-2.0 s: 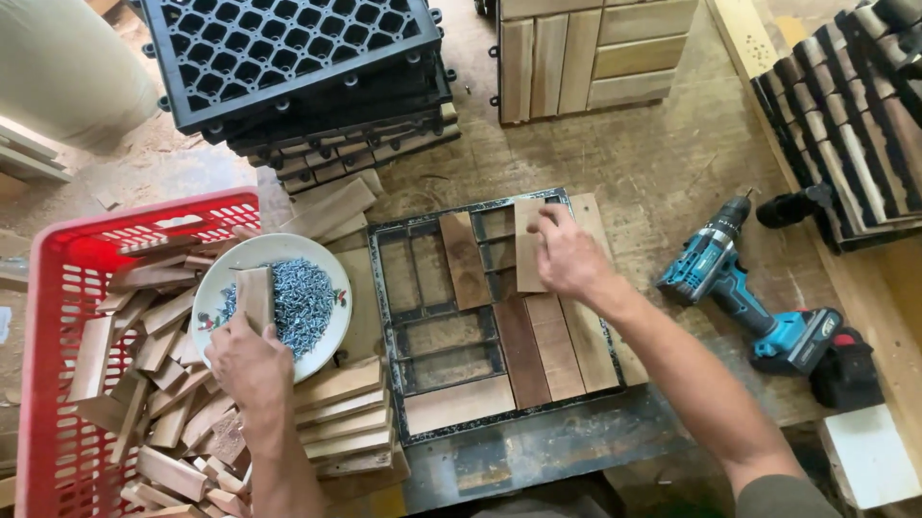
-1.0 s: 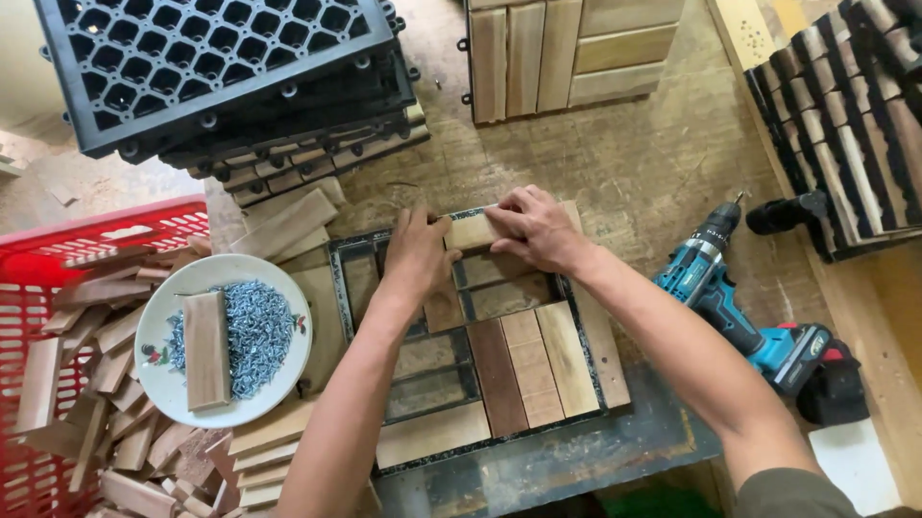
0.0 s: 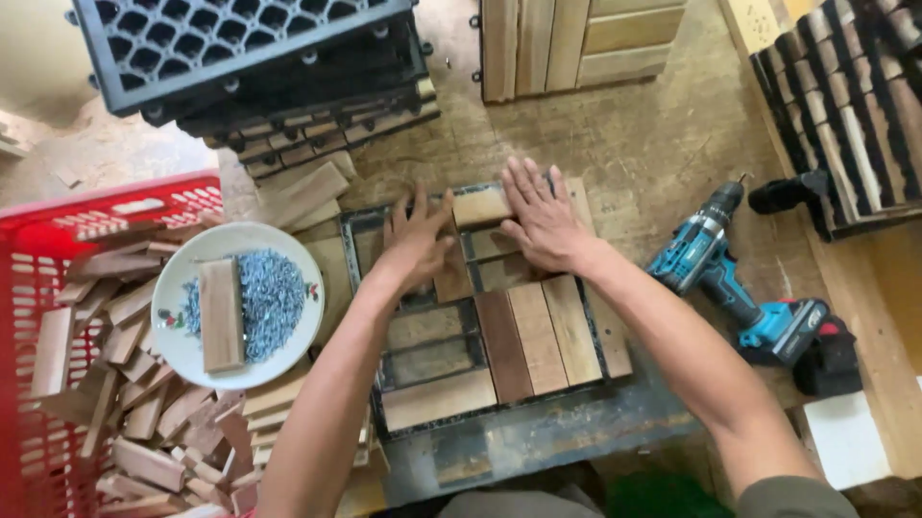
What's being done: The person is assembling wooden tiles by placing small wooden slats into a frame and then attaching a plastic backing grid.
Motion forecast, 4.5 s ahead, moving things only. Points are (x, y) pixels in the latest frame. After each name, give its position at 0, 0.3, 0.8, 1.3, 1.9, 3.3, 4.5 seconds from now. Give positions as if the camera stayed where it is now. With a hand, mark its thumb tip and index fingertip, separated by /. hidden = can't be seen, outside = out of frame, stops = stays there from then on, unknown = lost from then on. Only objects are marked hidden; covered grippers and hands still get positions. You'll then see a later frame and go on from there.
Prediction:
pinkish-brown wooden slat: (220, 314) (220, 314) (222, 320) (210, 322) (270, 303) (255, 317) (255, 317)
yellowish-brown wooden slat: (278, 393) (278, 393) (254, 442) (281, 428) (439, 321) (515, 235) (496, 238)
left hand: (452, 234)/(447, 191) (316, 281)/(264, 243) (257, 351)/(205, 337) (185, 355)/(203, 325) (230, 325)/(235, 314) (480, 262)/(474, 236) (452, 270)/(467, 234)
right hand: (501, 226)/(503, 176) (450, 285)/(445, 230) (335, 439)/(323, 398) (355, 384)/(339, 372) (499, 272)/(483, 293) (539, 245)/(528, 223) (489, 252)/(479, 247)

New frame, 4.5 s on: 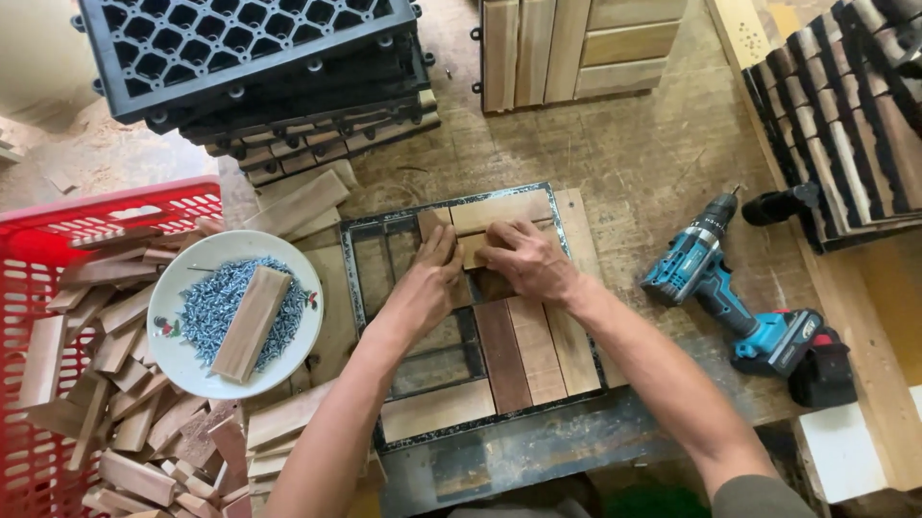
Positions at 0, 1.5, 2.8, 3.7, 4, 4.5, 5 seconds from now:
yellowish-brown wooden slat: (494, 248) (500, 246) (510, 244) (508, 243) (509, 245) (506, 245) (510, 272)
left hand: (450, 278)/(464, 243) (484, 292)/(475, 252) (486, 266)/(464, 266) (480, 264)/(465, 257) (484, 264)/(467, 260) (481, 273)/(462, 266) (482, 298)/(476, 254)
right hand: (486, 261)/(477, 256) (511, 296)/(523, 243) (558, 239)/(558, 233) (559, 242)/(557, 233) (550, 240)/(556, 235) (542, 244)/(556, 239) (558, 273)/(564, 267)

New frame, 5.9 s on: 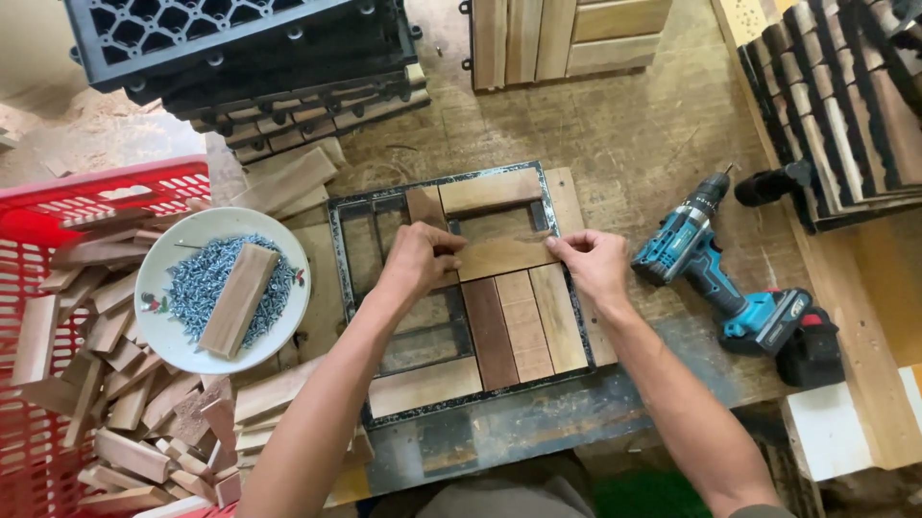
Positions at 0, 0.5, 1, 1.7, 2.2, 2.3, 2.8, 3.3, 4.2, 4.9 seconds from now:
pale grainy wooden slat: (282, 388) (282, 388) (282, 388) (282, 388) (282, 388) (282, 388) (309, 377) (310, 382) (404, 337) (402, 341)
left hand: (459, 263)/(467, 241) (462, 264)/(465, 247) (454, 269)/(428, 259) (446, 263)/(417, 249) (439, 287)/(416, 259) (414, 315)/(392, 288) (330, 428)/(305, 387) (299, 419)/(283, 377) (329, 322)/(359, 319) (362, 320)/(364, 296)
right hand: (550, 241)/(559, 239) (553, 240)/(560, 240) (460, 258)/(469, 246) (469, 249)/(470, 238) (419, 201)/(418, 200) (425, 202)/(422, 199) (333, 398)/(335, 385) (337, 386)/(338, 366) (451, 342)/(448, 356) (442, 345)/(431, 370)

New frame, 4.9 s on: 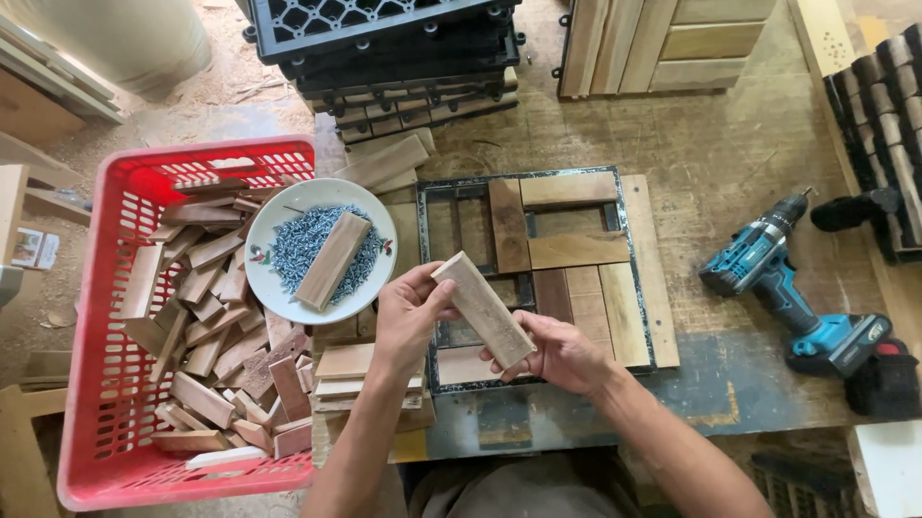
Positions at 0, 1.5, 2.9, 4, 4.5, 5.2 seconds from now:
pale beige wooden slat: (347, 361) (347, 361) (477, 330) (479, 323) (488, 325) (488, 325)
left hand: (453, 283)/(455, 263) (449, 318)/(439, 281) (433, 347)/(439, 326) (487, 393)/(454, 312) (432, 357)/(427, 318) (435, 353)/(439, 325)
right hand: (525, 314)/(512, 337) (532, 305)/(509, 297) (516, 345)/(503, 332) (486, 367)/(498, 298) (476, 327)/(488, 269) (565, 294)/(583, 245)

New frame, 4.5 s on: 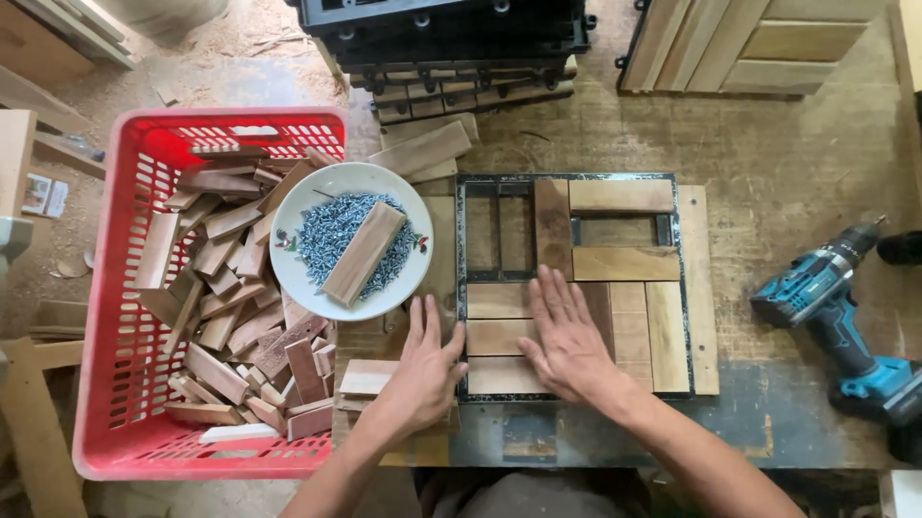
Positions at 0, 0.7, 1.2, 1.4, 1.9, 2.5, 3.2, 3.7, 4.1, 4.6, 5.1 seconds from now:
pale cream wooden slat: (372, 378) (372, 378) (372, 378) (372, 378) (372, 378) (372, 378) (406, 380) (435, 357) (502, 364) (507, 373) (520, 383)
left hand: (464, 364)/(461, 322) (469, 363)/(473, 330) (476, 363)/(476, 348) (469, 358)/(479, 327) (538, 391)/(507, 297) (550, 376)/(506, 270) (380, 377)/(355, 337) (389, 384)/(355, 328) (477, 380)/(448, 312) (457, 328)/(471, 326) (487, 380)/(504, 358)
right hand: (515, 339)/(534, 279) (613, 311)/(638, 261) (597, 320)/(618, 279) (595, 318)/(616, 279) (557, 324)/(578, 272) (540, 320)/(559, 262) (454, 399)/(449, 365) (477, 364)/(446, 359) (535, 358)/(489, 357) (539, 376)/(496, 372) (552, 390)/(504, 372)

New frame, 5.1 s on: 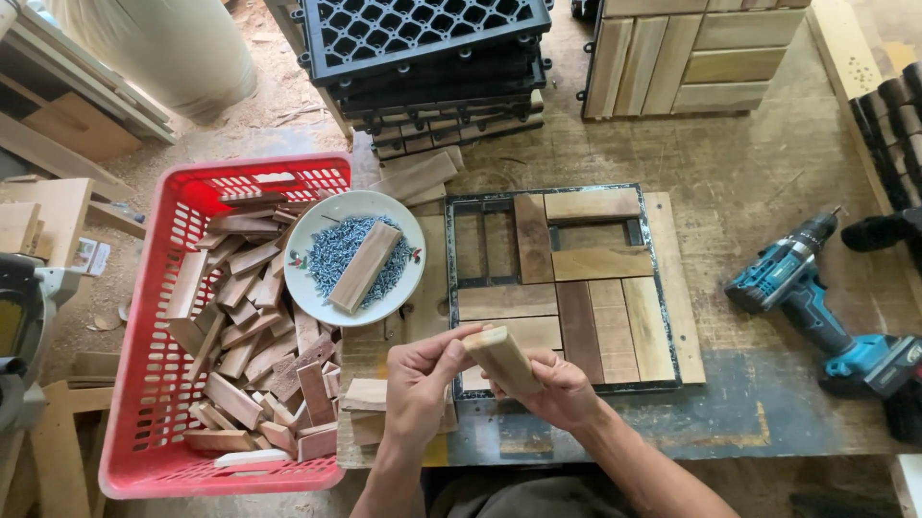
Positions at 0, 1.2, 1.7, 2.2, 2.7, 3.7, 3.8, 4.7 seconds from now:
pale cream wooden slat: (503, 361) (589, 230) (613, 218) (621, 237) (609, 220) (596, 219) (596, 220) (628, 214)
left hand: (465, 343)/(480, 326) (554, 283)/(531, 233) (584, 243)/(557, 181) (584, 230)/(563, 196) (539, 234)/(530, 217) (551, 248)/(546, 216) (548, 245)/(547, 219) (580, 276)/(524, 198)
right hand: (534, 367)/(491, 357) (607, 247)/(592, 229) (637, 239)/(619, 219) (606, 304)/(646, 226) (578, 240)/(572, 203) (612, 245)/(611, 225) (613, 248)/(613, 225) (563, 225)/(558, 189)

